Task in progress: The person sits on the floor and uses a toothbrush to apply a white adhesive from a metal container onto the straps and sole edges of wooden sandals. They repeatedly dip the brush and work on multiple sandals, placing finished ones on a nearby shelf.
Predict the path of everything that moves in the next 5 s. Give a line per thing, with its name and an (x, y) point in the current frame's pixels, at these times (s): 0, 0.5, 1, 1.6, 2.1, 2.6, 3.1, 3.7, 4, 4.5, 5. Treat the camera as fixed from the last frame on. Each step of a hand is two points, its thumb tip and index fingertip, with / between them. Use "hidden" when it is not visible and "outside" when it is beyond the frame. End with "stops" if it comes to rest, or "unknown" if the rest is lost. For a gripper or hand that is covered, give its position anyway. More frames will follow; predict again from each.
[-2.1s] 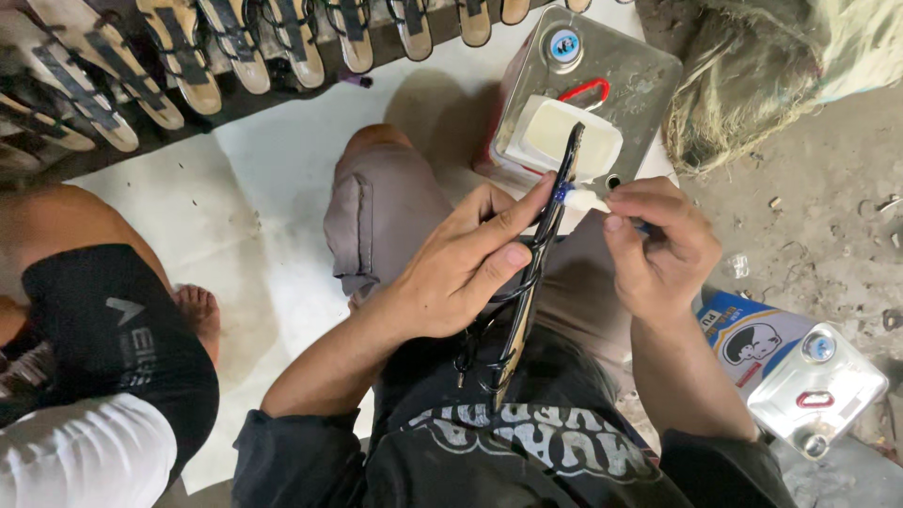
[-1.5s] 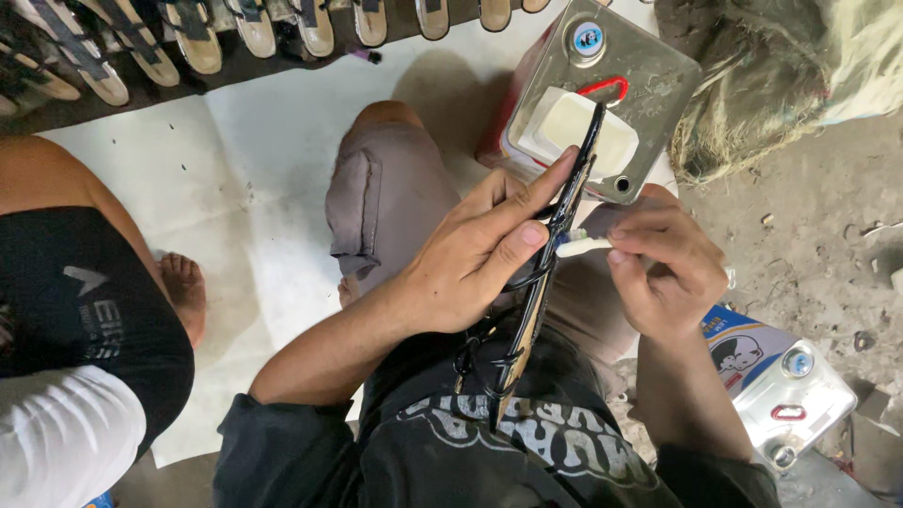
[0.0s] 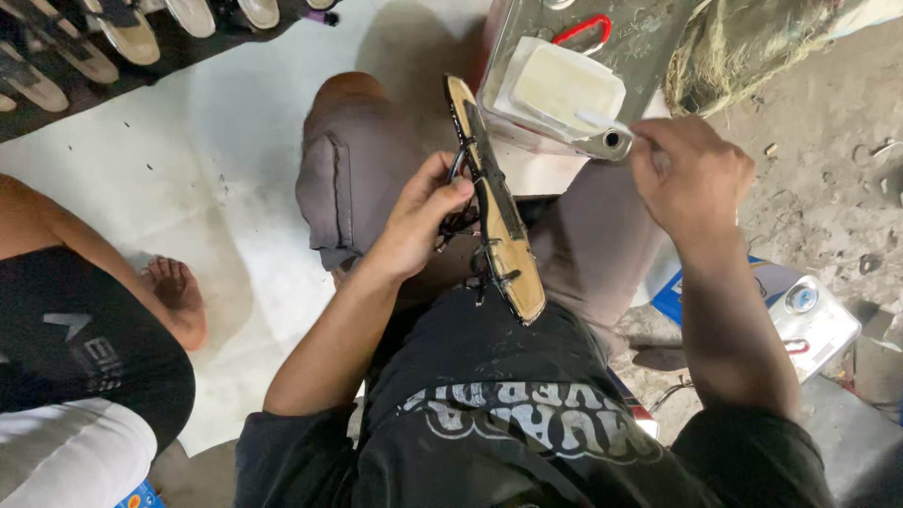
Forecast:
white and blue toothbrush: (621, 131) (580, 222) (577, 234) (573, 273) (576, 273) (573, 286) (577, 292) (574, 262) (610, 146) (731, 81) (763, 59)
black strappy sandal with tan sole: (494, 200) (523, 214) (519, 215) (505, 205) (499, 197) (497, 197) (496, 196) (502, 183) (500, 184) (577, 161) (592, 291)
left hand: (469, 183)/(476, 171) (512, 233)/(510, 224) (507, 238)/(506, 231) (491, 219)/(493, 211) (483, 206)/(483, 200) (477, 196)/(481, 192) (471, 192)/(477, 191) (480, 204)/(479, 211) (480, 226)/(454, 142) (526, 290)/(516, 259) (513, 189)/(491, 70)
right hand: (639, 145)/(633, 134) (588, 227)/(590, 217) (587, 237)/(590, 226) (580, 269)/(586, 260) (592, 270)/(594, 261) (588, 282)/(594, 274) (597, 286)/(600, 279) (596, 271)/(597, 255) (610, 191)/(577, 176) (691, 139)/(662, 110) (646, 221)/(677, 114)

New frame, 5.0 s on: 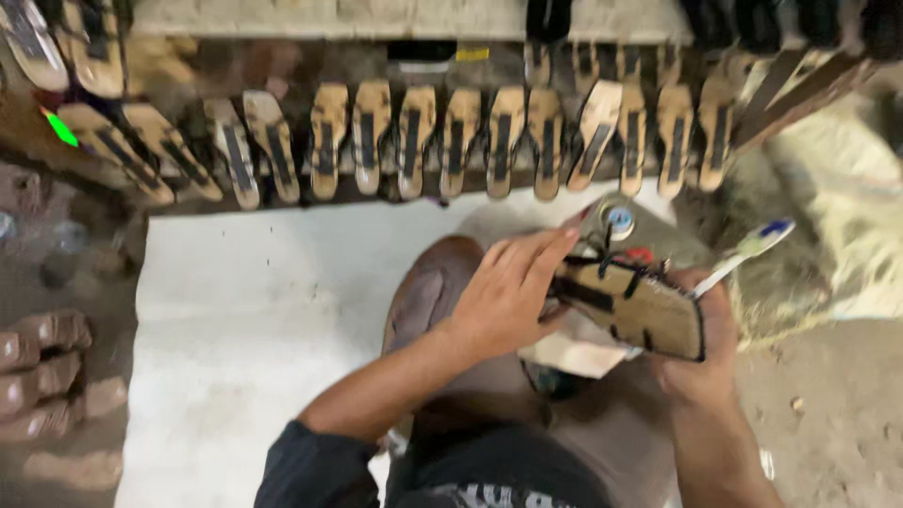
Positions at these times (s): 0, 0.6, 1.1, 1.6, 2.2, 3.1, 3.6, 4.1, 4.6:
white and blue toothbrush: (722, 268) outside hidden hidden (705, 335) (655, 351) (698, 349) (652, 359) (655, 343)
black strappy sandal with tan sole: (628, 299) (504, 390) (379, 304) (50, 138) (154, 17) outside stops
black strappy sandal with tan sole: (547, 17) (547, 17) (547, 17) (547, 17) (547, 17) (547, 17) (547, 17) outside (594, 37)
left hand: (566, 316)/(572, 235) (506, 266)/(452, 176) (483, 250)/(413, 173) (308, 141)/(187, 89) (234, 32)/(142, 5) (488, 185)/(456, 137) (600, 288)/(606, 273) (503, 8)/(493, 25) (551, 149)/(539, 170)
right hand: (658, 355)/(676, 293) (828, 110)/outside outside (844, 129)/outside (658, 342)/(681, 335) (616, 353)/(634, 350) (659, 333)/(668, 338) (617, 349)/(632, 354) (616, 337)/(631, 344)

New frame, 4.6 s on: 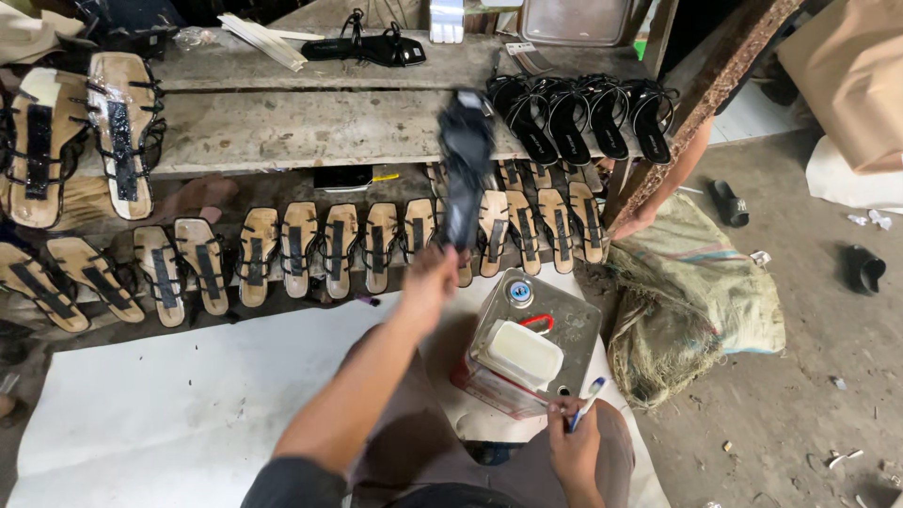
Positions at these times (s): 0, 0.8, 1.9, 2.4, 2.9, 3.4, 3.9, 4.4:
white and blue toothbrush: (586, 404) (574, 418) (597, 400) (569, 371) (582, 414) (541, 434) (543, 426) (539, 441)
black strappy sandal with tan sole: (464, 169) (507, 374) (464, 364) (473, 376) (475, 357) (492, 353) (497, 355) (500, 367)
left hand: (456, 250)/(451, 268) (482, 341)/(489, 321) (481, 390)/(455, 328) (482, 420)/(453, 357) (475, 419)/(452, 379) (488, 435)/(495, 418) (488, 444)/(499, 429) (499, 455)/(495, 414)
right hand: (552, 406)/(567, 410) (529, 459)/(558, 439) (604, 421)/(608, 416) (577, 378)/(573, 370) (597, 422)/(592, 413) (555, 443)/(551, 430) (557, 435)/(556, 421) (548, 445)/(549, 434)

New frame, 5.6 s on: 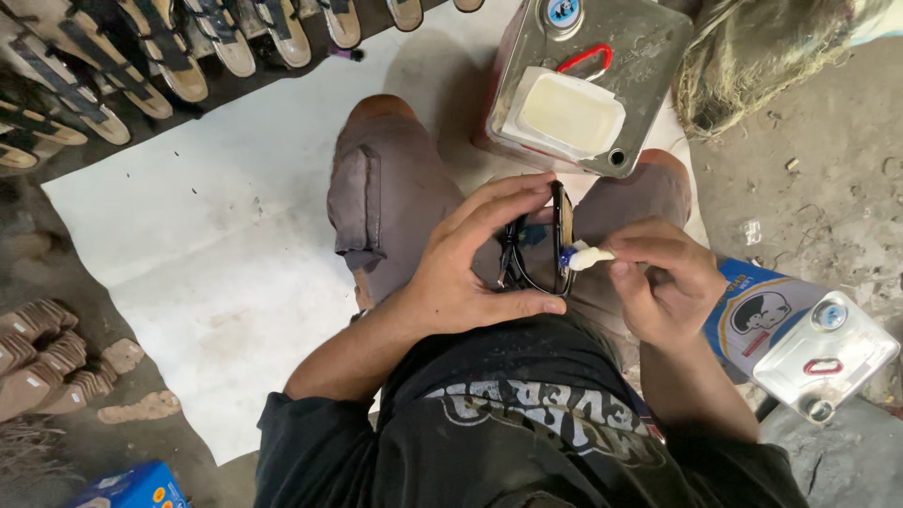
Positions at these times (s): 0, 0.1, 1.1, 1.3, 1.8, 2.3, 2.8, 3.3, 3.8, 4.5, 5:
white and blue toothbrush: (604, 255) (603, 258) (603, 242) (604, 253) (623, 207) (632, 129) (561, 220) (584, 225) (580, 243) (581, 254) (630, 274)
black strappy sandal with tan sole: (556, 240) (556, 239) (546, 266) (543, 265) (551, 291) (499, 233) (518, 248) (542, 260) (536, 256) (534, 264) (513, 207)
left hand: (555, 307)/(543, 192) (553, 306)/(540, 185) (532, 242)/(545, 152) (528, 236)/(537, 152) (516, 257)/(554, 182) (448, 169)/(513, 164) (483, 267)/(494, 158) (517, 267)/(513, 167) (518, 265)/(506, 164) (512, 259)/(507, 161) (460, 194)/(459, 94)
right hand: (617, 259)/(624, 247) (616, 259)/(621, 249) (613, 239)/(623, 235) (618, 246)/(625, 241) (635, 215)/(640, 201) (639, 141)/(642, 126) (574, 229)/(571, 215) (597, 227)/(601, 219) (590, 246)/(593, 239) (595, 250)/(602, 246) (598, 289)/(590, 250)

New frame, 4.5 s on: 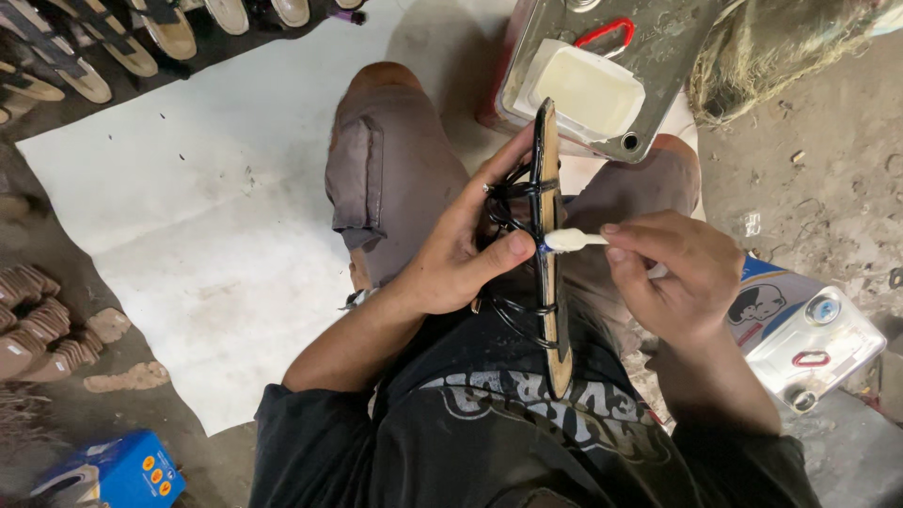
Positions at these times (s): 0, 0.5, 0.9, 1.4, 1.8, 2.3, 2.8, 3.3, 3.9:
white and blue toothbrush: (595, 240) (640, 261) (693, 167) (638, 170) (620, 166) (613, 160) (609, 153) (621, 148) (615, 147)
black strappy sandal with tan sole: (549, 248) (528, 187) (676, 14) (576, 57) (561, 65) (563, 62) (559, 59) (555, 58) (549, 61)
left hand: (528, 243)/(523, 137) (475, 171)/(473, 61) (475, 61)/(522, 64) (528, 76)/(594, 27) (499, 62)/(583, 35) (513, 47)/(588, 22) (511, 46)/(580, 17) (514, 45)/(572, 23) (488, 46)/(560, 8)
right hand: (610, 236)/(618, 232) (606, 276)/(599, 236) (626, 179)/(629, 145) (582, 181)/(579, 149) (569, 183)/(565, 155) (569, 177)/(563, 151) (567, 172)/(558, 141) (576, 163)/(566, 136) (572, 166)/(562, 136)

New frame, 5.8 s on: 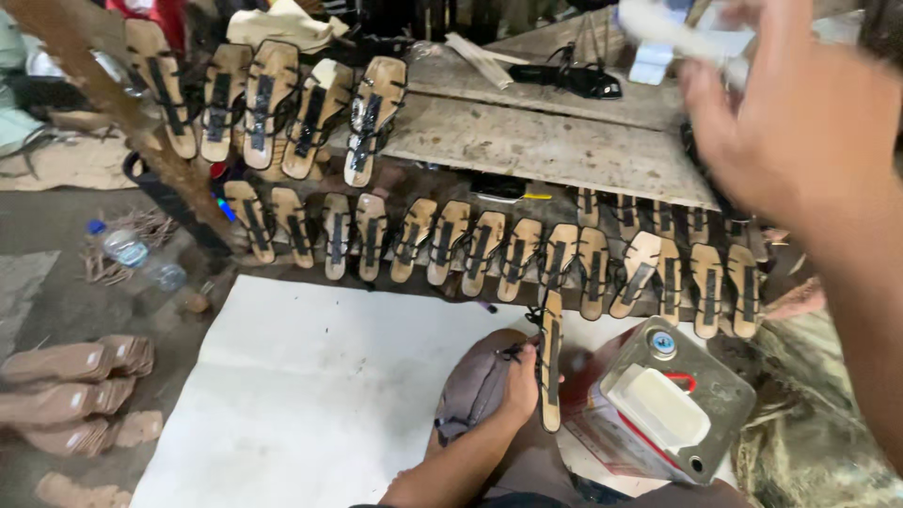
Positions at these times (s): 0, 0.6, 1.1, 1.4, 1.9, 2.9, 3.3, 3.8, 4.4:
white and blue toothbrush: (708, 51) (619, 436) (661, 426) (646, 385) (661, 428) (635, 423) (630, 423) (624, 435) (619, 436)
black strappy sandal with tan sole: (550, 360) (553, 361) (542, 376) (557, 395) (563, 381) (608, 385) (611, 374) (603, 367) (598, 367)
left hand: (527, 344)/(550, 354) (526, 339)/(558, 362) (515, 358)/(547, 388) (528, 371)/(558, 402) (533, 364)/(565, 396) (584, 381)/(599, 375) (589, 370)/(603, 366) (585, 364)/(594, 357) (582, 362)/(592, 354)
right hand: (680, 120)/(717, 80) (630, 453)/(623, 444) (669, 432)/(669, 424) (653, 392)/(649, 385) (671, 436)/(665, 429) (644, 423)/(647, 419) (636, 421)/(641, 420) (631, 434)/(635, 427) (625, 437)/(631, 431)

